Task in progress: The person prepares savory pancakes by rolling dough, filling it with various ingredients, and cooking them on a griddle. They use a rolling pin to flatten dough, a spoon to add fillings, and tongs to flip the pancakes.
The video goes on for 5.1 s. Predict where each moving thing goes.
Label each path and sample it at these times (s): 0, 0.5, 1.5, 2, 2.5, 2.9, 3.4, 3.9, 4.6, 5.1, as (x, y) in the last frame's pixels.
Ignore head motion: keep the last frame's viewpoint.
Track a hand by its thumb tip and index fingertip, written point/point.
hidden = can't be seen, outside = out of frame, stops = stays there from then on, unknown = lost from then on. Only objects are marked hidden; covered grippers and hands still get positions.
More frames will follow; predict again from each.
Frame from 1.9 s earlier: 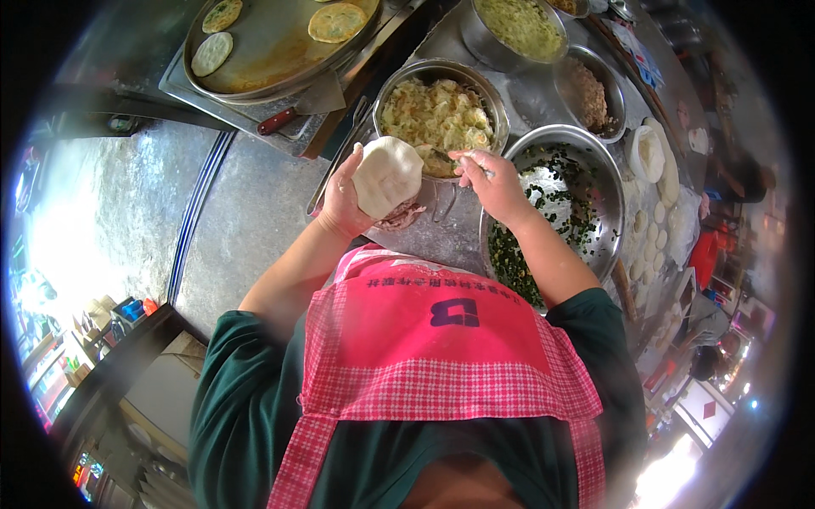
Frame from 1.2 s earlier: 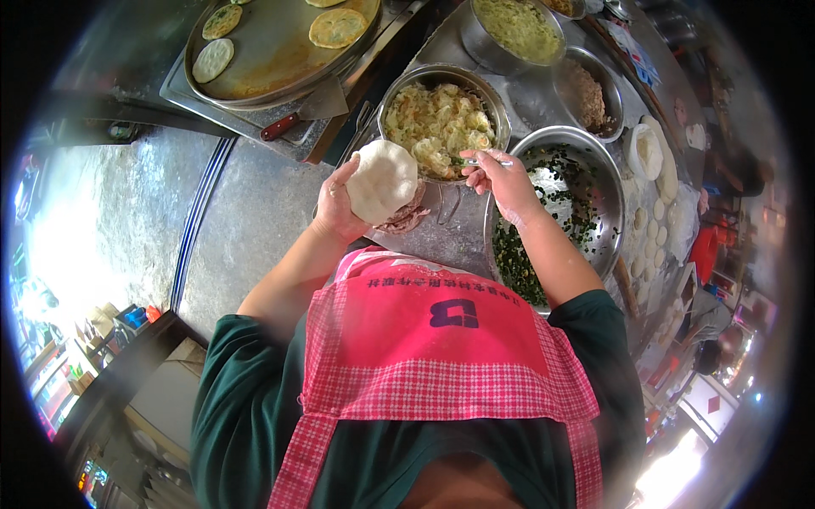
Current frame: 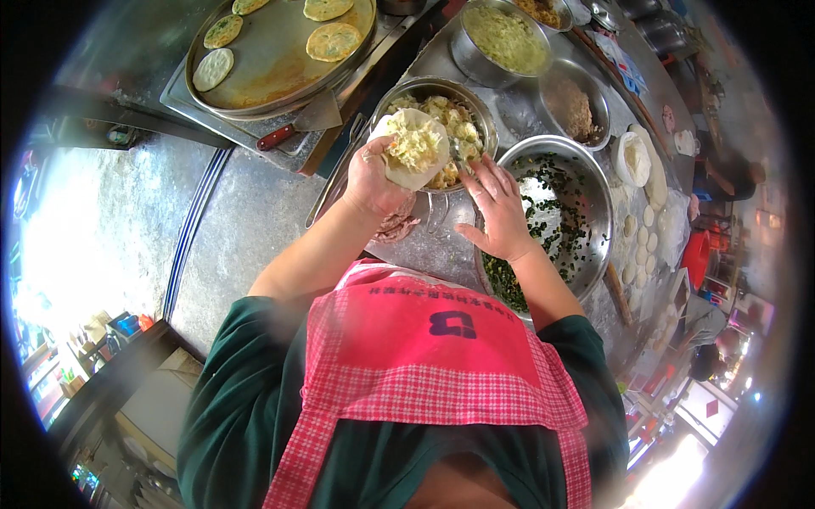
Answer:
filled dough pancake: (411, 148) (407, 156) (441, 170) (443, 170) (444, 156) (445, 156) (434, 160) (429, 167) (432, 159) (408, 153)
left hand: (391, 135)/(416, 123) (387, 142)/(423, 129) (433, 149)/(435, 116) (427, 177)/(437, 140) (405, 170)/(405, 163) (405, 152)/(401, 138) (409, 149)/(413, 141) (410, 157)/(414, 147) (407, 147)/(407, 137) (384, 145)/(388, 136)
right hand: (455, 219)/(464, 167) (407, 218)/(415, 152) (465, 143)/(438, 127) (466, 139)/(441, 125) (479, 131)/(457, 116) (476, 129)/(455, 116) (461, 132)/(438, 122) (462, 136)/(429, 130) (477, 128)/(432, 121) (442, 125)/(407, 117)

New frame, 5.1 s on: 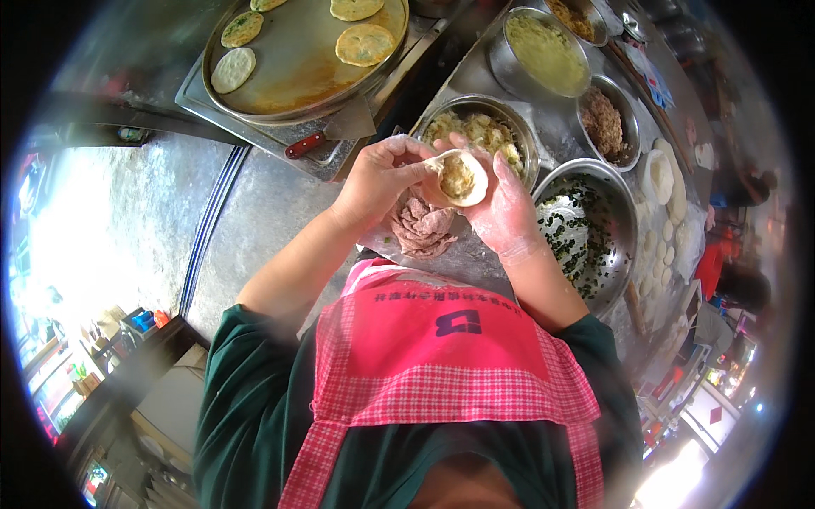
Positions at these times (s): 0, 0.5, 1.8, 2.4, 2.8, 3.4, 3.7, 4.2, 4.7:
filled dough pancake: (456, 179) (431, 186) (274, 278) (230, 203) (283, 123) (251, 99) (248, 98) (273, 98) (274, 95)
left hand: (431, 170)/(435, 159) (417, 173)/(421, 162) (261, 282)/(255, 274) (218, 211)/(214, 201) (259, 138)/(267, 113) (237, 99)/(247, 86) (233, 100)/(237, 92) (249, 103)/(257, 89) (244, 104)/(252, 79)
right hand: (492, 154)/(455, 140) (461, 166)/(433, 154) (267, 235)/(254, 261) (231, 159)/(213, 188) (308, 85)/(271, 98) (286, 68)/(255, 75) (283, 67)/(253, 72) (311, 73)/(279, 73) (317, 74)/(285, 73)

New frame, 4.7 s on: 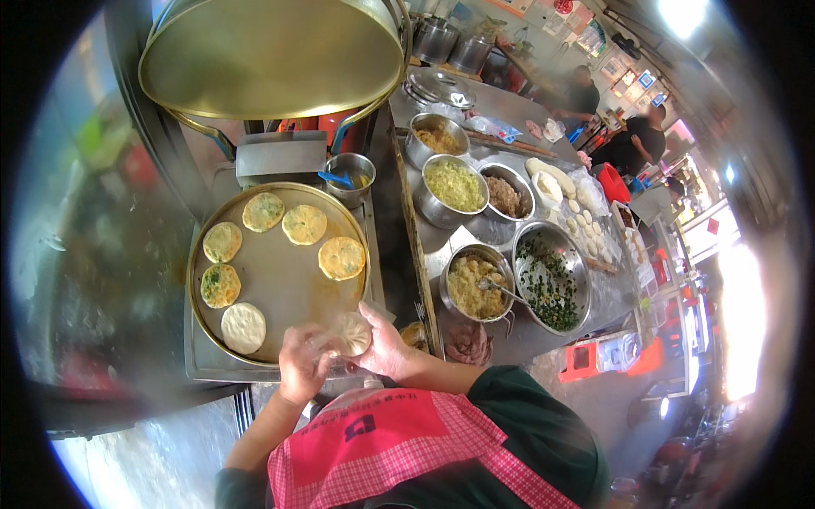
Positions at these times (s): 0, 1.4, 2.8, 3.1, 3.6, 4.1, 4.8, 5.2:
filled dough pancake: (349, 333) (322, 336) (290, 304) (295, 304) stops
left hand: (334, 351)/(330, 330) (308, 329)/(317, 322) (300, 305)/(288, 281) (305, 300)/(282, 280) (312, 313)/(304, 285) (318, 306)/(306, 278) (318, 309)/(304, 280) (319, 311)/(301, 283)
right hand: (362, 302)/(334, 313) (328, 305)/(309, 315) (382, 316)/(361, 330) (378, 315)/(356, 330) (381, 315)/(360, 328) (476, 209)/(475, 191) (356, 311)/(351, 297) (338, 306)/(332, 296)

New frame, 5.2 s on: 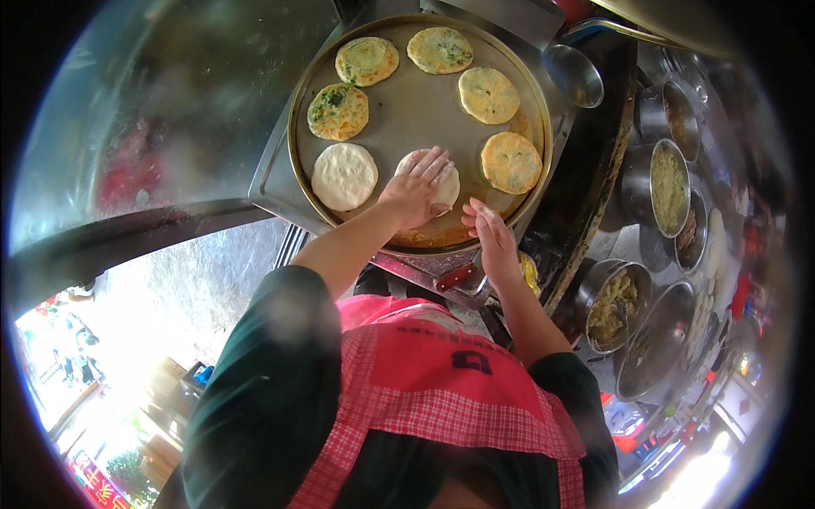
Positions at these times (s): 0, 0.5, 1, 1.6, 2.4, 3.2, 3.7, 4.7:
filled dough pancake: (428, 181) (423, 179) (433, 177) (446, 189) stops
metal tongs: hidden hidden hidden hidden hidden (498, 259) (533, 172) (515, 129)
pale round pancake: (344, 176) (344, 176) (343, 174) (406, 129) stops
golden browned pancake: (511, 163) (511, 163) (511, 163) (511, 163) (511, 163) (511, 163) (527, 139) (500, 164)
left hand: (447, 200)/(445, 156) (421, 228)/(418, 181) (392, 205)/(369, 165) (426, 157)/(411, 122) (417, 244)/(431, 226) (364, 269)/(369, 256) (363, 284)/(369, 269) (371, 285)/(375, 270)
right hand: (476, 218)/(474, 199) (421, 203)/(433, 158) (423, 218)/(427, 177) (424, 232)/(430, 194) (503, 343)/(529, 337) (491, 284)/(490, 276) (526, 204)/(530, 187) (518, 148)/(517, 135)

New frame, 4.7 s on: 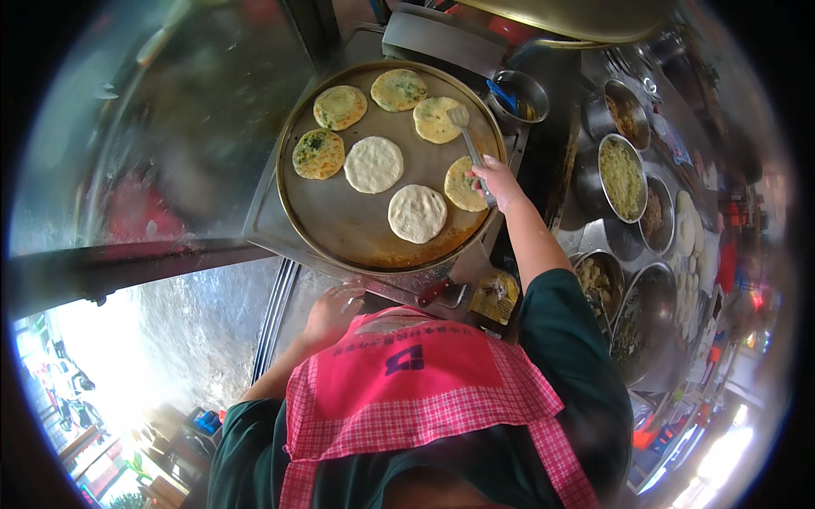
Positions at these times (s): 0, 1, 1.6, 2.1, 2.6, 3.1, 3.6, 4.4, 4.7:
metal tongs: (472, 153) (454, 159) (431, 115) (424, 127) (420, 135) (405, 148) (378, 119) (388, 127) (366, 125)
golden green-flecked pancake: (439, 120) (456, 122) stops
left hand: (358, 304)/(360, 291) (348, 296)/(351, 281) (340, 299)/(343, 286) (341, 298)/(345, 285) (344, 301)/(347, 288) (340, 301)/(343, 289) (347, 311)/(351, 300) (349, 308)/(350, 297) (335, 310)/(336, 297)
right hand: (477, 169)/(476, 159) (475, 191)/(473, 165) (433, 137)/(435, 124) (461, 156)/(445, 129) (455, 163)/(444, 132) (411, 162)/(408, 158) (385, 138)/(384, 137) (387, 137)/(387, 129) (406, 146)/(386, 124)

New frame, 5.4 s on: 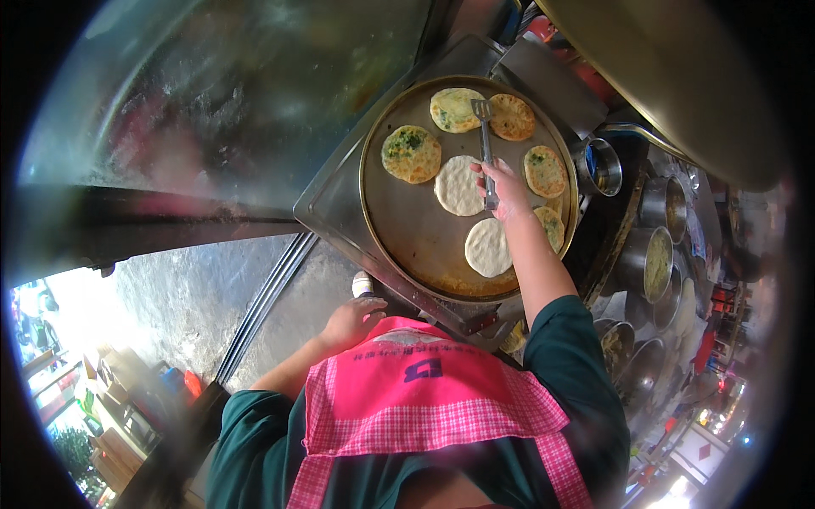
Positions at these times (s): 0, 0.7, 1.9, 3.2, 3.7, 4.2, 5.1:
filled dough pancake: (490, 247) (490, 247) (490, 247) (457, 202) (450, 209) stops
metal tongs: (486, 150) (486, 264) (497, 226) (469, 224) (479, 238) (532, 334) (542, 370)
left hand: (381, 318)/(383, 304) (383, 314)/(386, 300) (401, 324)/(403, 312) (415, 337)/(416, 323) (416, 355)/(417, 340) (370, 344)/(376, 330) (367, 363)/(372, 351)
right hand: (484, 164)/(482, 157) (490, 287)/(484, 276) (508, 265)/(515, 234) (486, 260)/(484, 231) (489, 284)/(499, 252) (513, 363)/(527, 347) (519, 389)/(544, 384)

